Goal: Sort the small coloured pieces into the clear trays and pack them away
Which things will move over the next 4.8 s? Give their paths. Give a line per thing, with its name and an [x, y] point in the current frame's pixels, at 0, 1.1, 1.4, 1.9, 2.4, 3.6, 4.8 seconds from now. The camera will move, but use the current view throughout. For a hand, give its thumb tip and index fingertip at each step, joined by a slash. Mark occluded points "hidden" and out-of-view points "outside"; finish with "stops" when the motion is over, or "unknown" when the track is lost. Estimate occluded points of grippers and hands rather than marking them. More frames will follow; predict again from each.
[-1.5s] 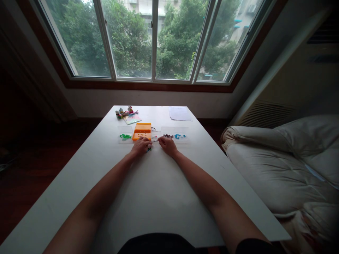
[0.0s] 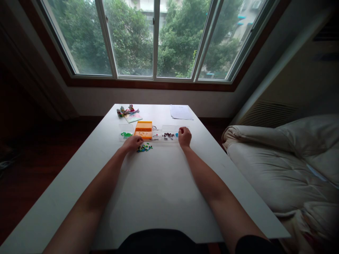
left hand: [142, 142]/[143, 142] [147, 145]/[146, 144] [147, 144]/[147, 144] [144, 139]/[144, 138] [138, 135]/[139, 131] [144, 142]/[146, 143] [139, 148]/[140, 148]
right hand: [181, 130]/[179, 130] [173, 133]/[171, 132] [172, 133]/[170, 133] [171, 134]/[168, 133] [156, 147]/[151, 146] [155, 146]/[153, 145] [165, 137]/[162, 136]

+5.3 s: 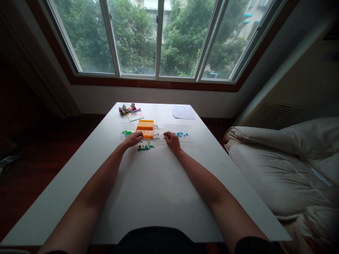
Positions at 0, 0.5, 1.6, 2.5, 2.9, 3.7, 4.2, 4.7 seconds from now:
small blue bead: hidden hidden hidden hidden hidden [156, 138] [182, 131] hidden
left hand: [141, 138]/[142, 140] [140, 133]/[142, 131] [140, 138]/[141, 138] [141, 142]/[141, 142] [146, 140]/[146, 140] [152, 139]/[152, 140] [144, 141]/[145, 141] [151, 145]/[152, 144]
right hand: [167, 137]/[163, 135] [165, 137]/[162, 136] [145, 150]/[142, 149] [169, 132]/[166, 131] [161, 136]/[159, 136] [156, 140]/[155, 140] [184, 130]/[183, 131] [161, 138]/[160, 139]

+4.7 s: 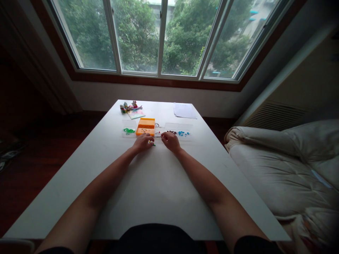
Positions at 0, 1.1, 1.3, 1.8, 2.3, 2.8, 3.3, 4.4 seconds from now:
small green bead: hidden hidden hidden hidden [142, 138] [133, 130] hidden hidden
left hand: [153, 143]/[154, 143] [138, 131]/[138, 130] [140, 135]/[141, 134] [143, 137]/[144, 137] [143, 136]/[143, 136] [133, 131]/[133, 130] [140, 140]/[140, 140] [145, 134]/[146, 136]
right hand: [163, 137]/[162, 137] [164, 137]/[163, 138] [164, 137]/[163, 138] [164, 137]/[163, 138] [164, 137]/[163, 138] [155, 144]/[152, 142] [151, 148]/[147, 146] [150, 148]/[144, 146]

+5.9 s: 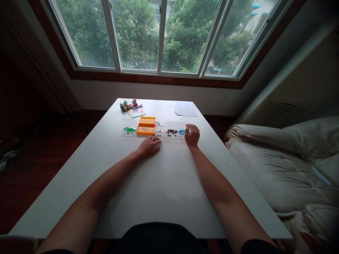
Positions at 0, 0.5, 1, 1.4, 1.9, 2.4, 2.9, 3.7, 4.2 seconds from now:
left hand: [160, 148]/[162, 143] [156, 144]/[156, 142] [152, 146]/[153, 141] [150, 142]/[151, 141] [154, 143]/[155, 141] [154, 143]/[155, 142] [158, 146]/[160, 146] [157, 144]/[161, 144] [145, 132]/[148, 128]
right hand: [188, 128]/[185, 126] [171, 133]/[169, 133] [164, 140]/[162, 141] [160, 144]/[159, 144] [162, 142]/[161, 142] [160, 144]/[159, 143] [165, 139]/[164, 139] stops

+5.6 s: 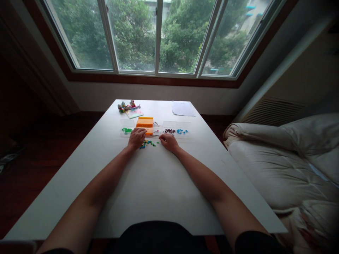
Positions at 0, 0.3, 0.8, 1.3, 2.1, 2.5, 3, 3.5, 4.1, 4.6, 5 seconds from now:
small dark brown bead: hidden hidden hidden hidden [153, 144] [157, 140] [172, 130] hidden hidden hidden hidden
left hand: [145, 134]/[148, 131] [152, 140]/[155, 137] [156, 145]/[160, 145] [138, 130]/[140, 128] [134, 130]/[136, 129] [146, 138]/[149, 138] [151, 143]/[154, 143] stops
right hand: [162, 140]/[159, 140] [162, 139]/[160, 139] [163, 137]/[161, 138] [157, 144]/[154, 144] [154, 147]/[153, 147] [158, 141]/[157, 142] [173, 129]/[172, 128] [169, 132]/[167, 132] stops

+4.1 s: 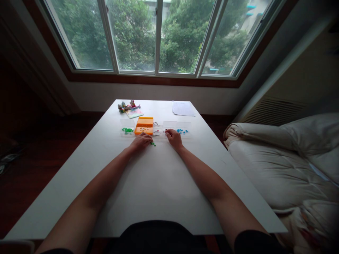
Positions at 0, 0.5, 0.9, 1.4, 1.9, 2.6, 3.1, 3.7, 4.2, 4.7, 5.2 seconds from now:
small green bead: hidden hidden hidden hidden hidden hidden [146, 141] [144, 134] [129, 130] hidden hidden
left hand: [151, 142]/[154, 142] [150, 140]/[154, 140] [150, 141]/[154, 141] [151, 142]/[155, 143] [146, 137]/[149, 137] [145, 138]/[147, 139] [147, 140]/[150, 140] [144, 136]/[148, 134] [130, 130]/[132, 127] [146, 140]/[147, 141] [145, 139]/[147, 140]

